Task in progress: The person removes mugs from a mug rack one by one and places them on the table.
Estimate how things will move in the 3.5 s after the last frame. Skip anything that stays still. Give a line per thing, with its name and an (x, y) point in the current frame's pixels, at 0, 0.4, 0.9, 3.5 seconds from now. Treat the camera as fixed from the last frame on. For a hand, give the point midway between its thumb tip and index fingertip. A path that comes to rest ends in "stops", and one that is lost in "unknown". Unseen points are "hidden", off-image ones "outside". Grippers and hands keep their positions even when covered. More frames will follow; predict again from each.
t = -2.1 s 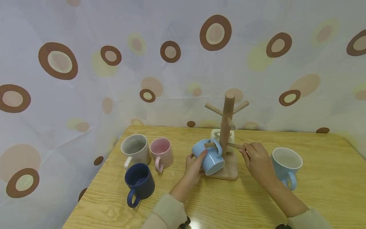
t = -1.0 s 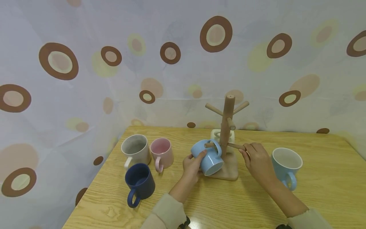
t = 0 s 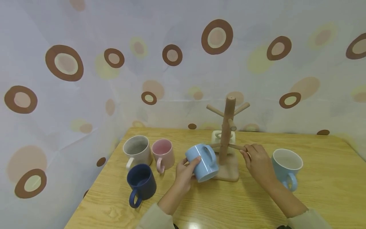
light blue mug: (202, 162) (206, 170) (213, 174) (277, 175)
left hand: (198, 156) (202, 162) (208, 165) (214, 144)
right hand: (243, 148) (243, 153) (229, 165) (298, 185)

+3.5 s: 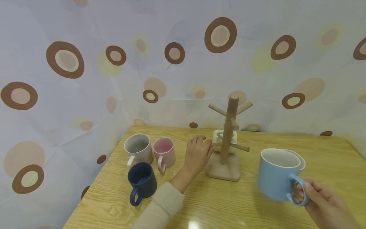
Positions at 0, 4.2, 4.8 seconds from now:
light blue mug: (279, 176) (324, 173) (325, 173)
right hand: (301, 186) (343, 175) (312, 160)

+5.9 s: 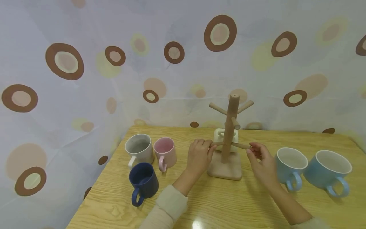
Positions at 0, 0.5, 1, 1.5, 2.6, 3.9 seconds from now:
left hand: (217, 145) (218, 146) (221, 147) (223, 151) (232, 154) (239, 148)
right hand: (250, 146) (249, 145) (251, 144) (252, 144) (253, 136) (244, 129)

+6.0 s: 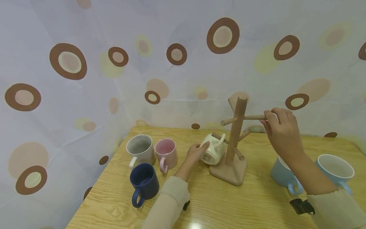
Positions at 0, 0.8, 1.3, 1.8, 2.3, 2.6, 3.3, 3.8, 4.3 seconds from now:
cream mug: (212, 149) (212, 150) (210, 149) (207, 149) (205, 152) (207, 156) (209, 159) (208, 161) (211, 163)
left hand: (208, 143) (213, 145) (210, 145) (206, 146) (203, 150) (206, 153) (209, 157) (207, 158) (210, 161)
right hand: (264, 116) (264, 116) (265, 117) (264, 118) (264, 117) (265, 118) (261, 134) (231, 157) (226, 162)

